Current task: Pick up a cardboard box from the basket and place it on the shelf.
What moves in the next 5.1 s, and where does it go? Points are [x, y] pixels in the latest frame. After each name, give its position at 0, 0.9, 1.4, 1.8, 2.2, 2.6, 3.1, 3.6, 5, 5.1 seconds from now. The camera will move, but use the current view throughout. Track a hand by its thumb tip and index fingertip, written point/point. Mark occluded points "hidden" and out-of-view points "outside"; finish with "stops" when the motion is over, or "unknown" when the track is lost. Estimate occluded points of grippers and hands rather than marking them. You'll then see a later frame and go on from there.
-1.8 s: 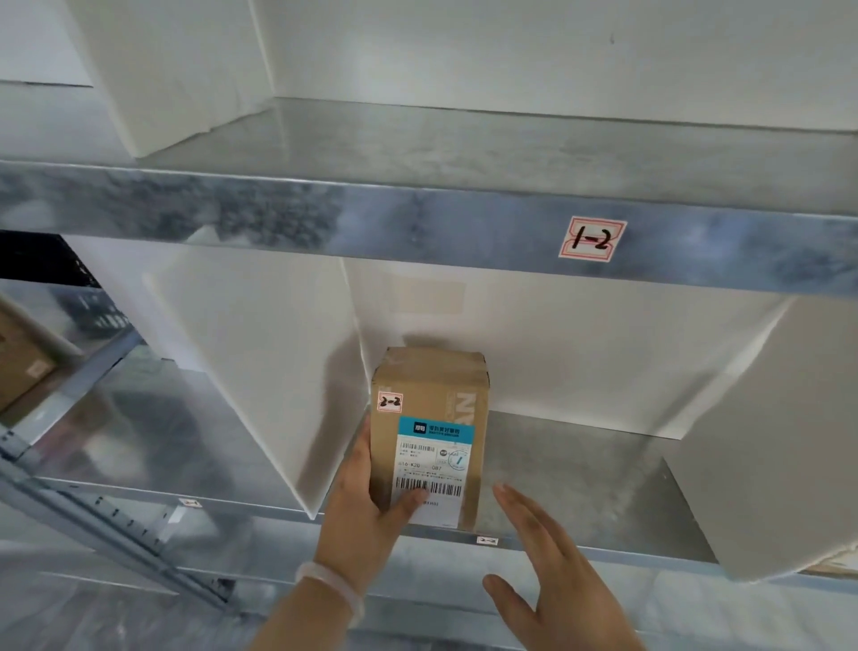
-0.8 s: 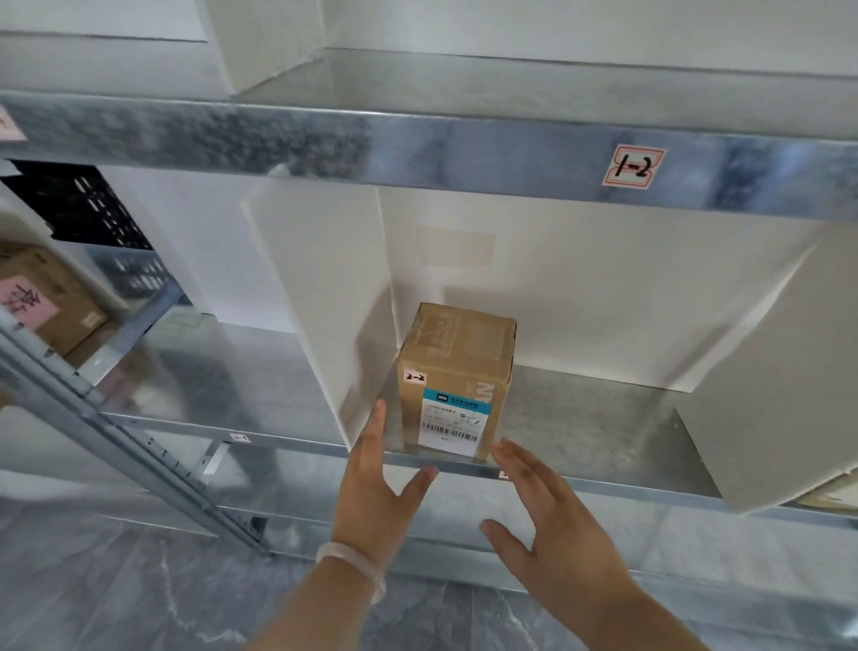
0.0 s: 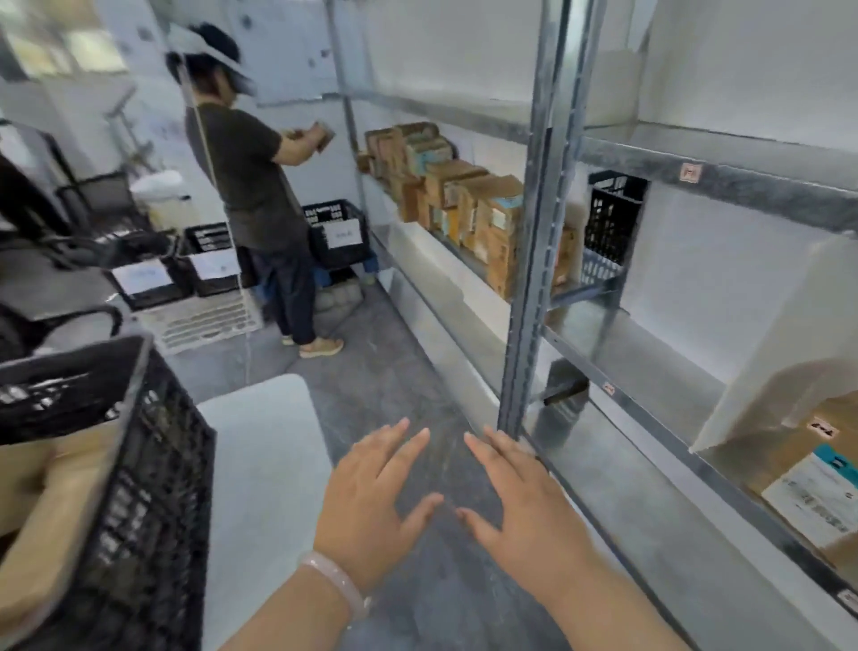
cardboard box with red print and black-dot label: hidden outside [15, 541] [22, 537] outside outside outside outside outside outside
left hand: [439, 498]/[423, 438] outside [89, 563]/[61, 514] [94, 554]/[63, 497] [58, 545]/[41, 492] outside outside [126, 408]/[62, 330] outside outside
right hand: [453, 509]/[463, 430] outside outside outside [31, 525]/[51, 461] outside/[4, 408] outside [157, 447]/[217, 362] outside outside

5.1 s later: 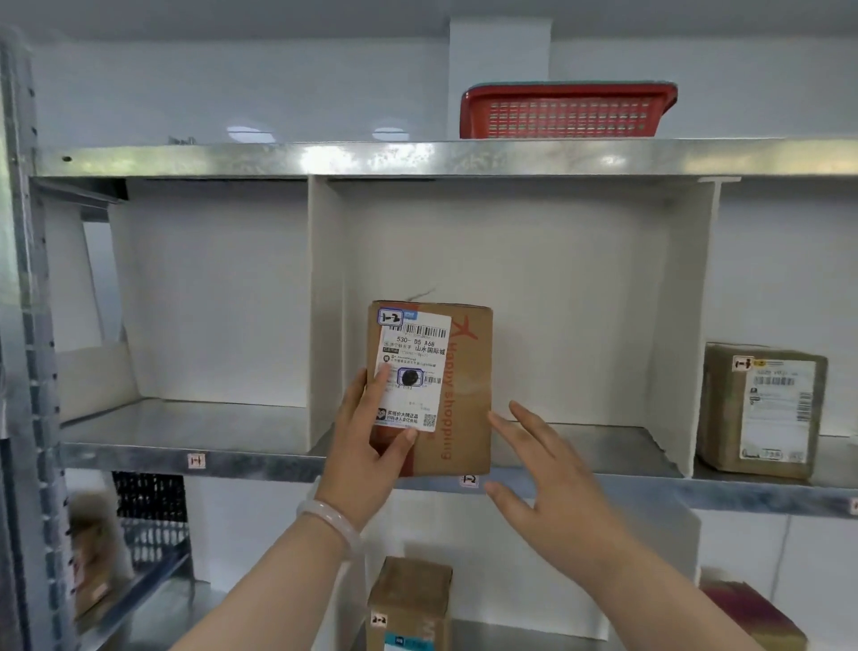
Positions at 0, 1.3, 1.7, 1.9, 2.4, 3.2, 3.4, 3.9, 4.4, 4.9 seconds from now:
cardboard box with red print and black-dot label: [429, 388] [406, 382] stops
left hand: [407, 431]/[388, 365] [286, 630]/[262, 549] unknown
right hand: [485, 482]/[487, 413] [336, 648]/[335, 540] unknown

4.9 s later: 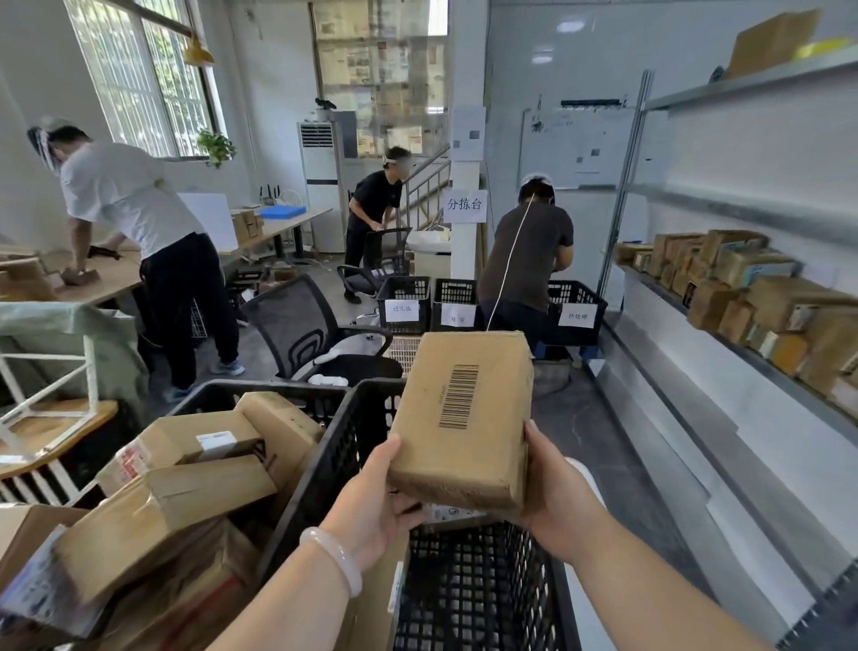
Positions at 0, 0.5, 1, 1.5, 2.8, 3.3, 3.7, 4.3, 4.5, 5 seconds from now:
cardboard box with printed barcode and white label: [464, 419] [446, 429] [439, 418] [504, 420] hidden hidden hidden hidden hidden hidden
left hand: [406, 440]/[415, 443] [432, 440]/[433, 427] [439, 452]/[382, 395] [468, 441]/[443, 387] unknown
right hand: [521, 422]/[490, 423] [476, 458]/[485, 417] [455, 473]/[455, 420] [519, 462]/[576, 402] unknown

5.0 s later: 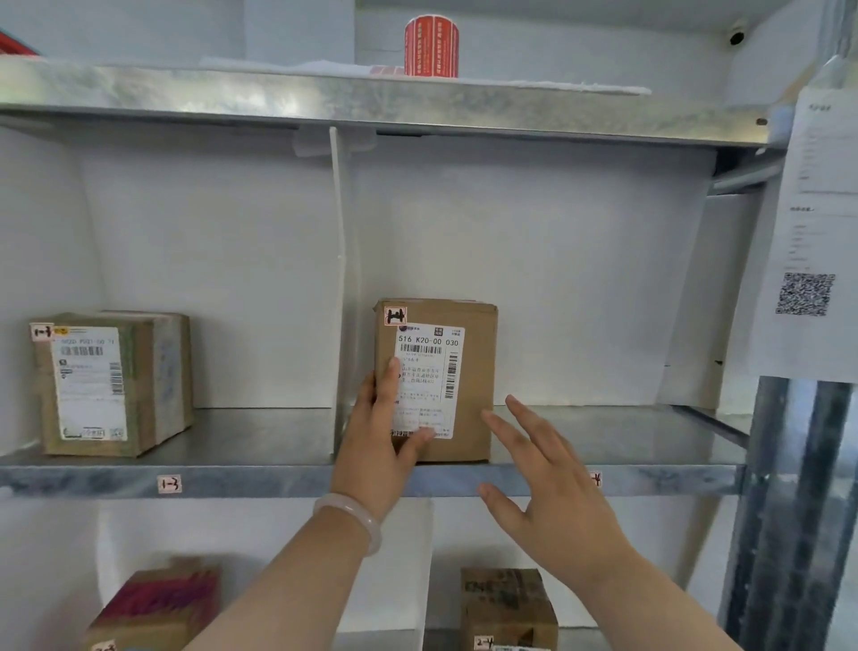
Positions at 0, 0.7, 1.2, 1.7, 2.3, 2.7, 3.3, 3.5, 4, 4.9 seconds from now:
left hand: [428, 430]/[395, 357] [247, 580]/[214, 505] unknown
right hand: [479, 485]/[485, 411] [282, 629]/[281, 525] unknown

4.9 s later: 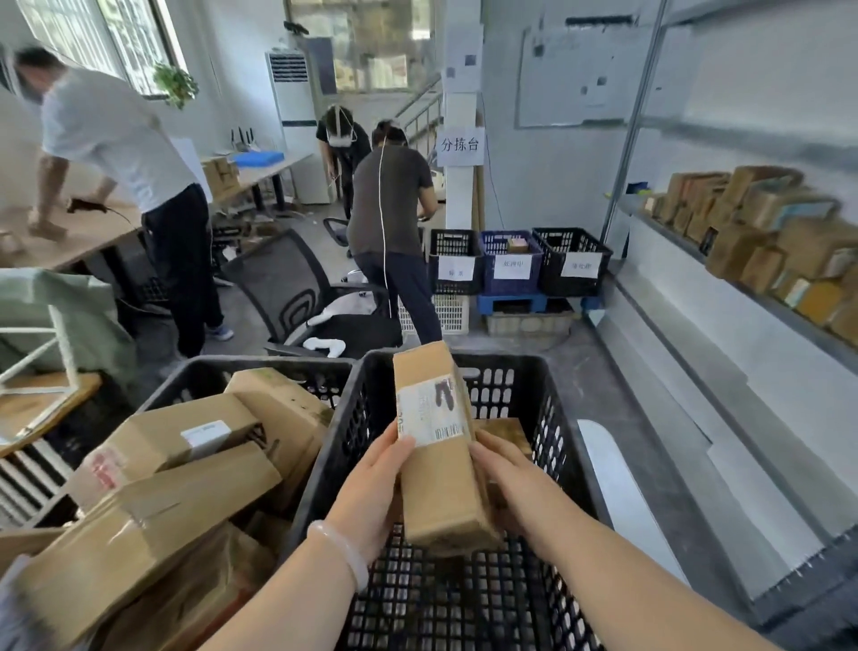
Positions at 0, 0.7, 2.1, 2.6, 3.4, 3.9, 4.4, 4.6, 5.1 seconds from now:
narrow taped cardboard box with small label: [442, 447] [468, 428] hidden hidden outside outside outside outside outside
left hand: [418, 436]/[422, 416] [443, 444]/[417, 394] unknown
right hand: [463, 442]/[472, 425] [484, 467]/[518, 387] unknown

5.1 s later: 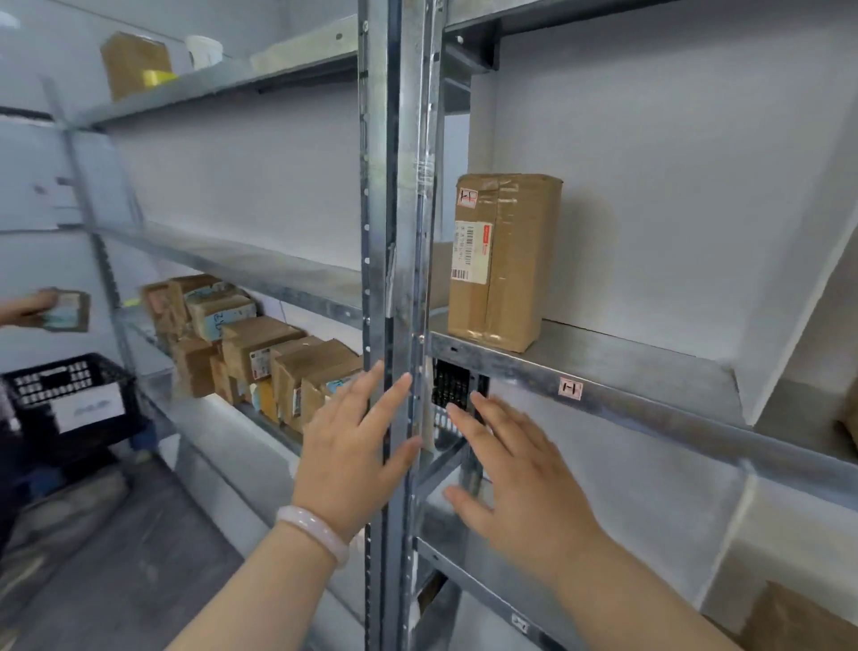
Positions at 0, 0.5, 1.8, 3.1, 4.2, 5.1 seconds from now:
left hand: [418, 438]/[402, 378] outside unknown
right hand: [444, 485]/[451, 399] outside unknown

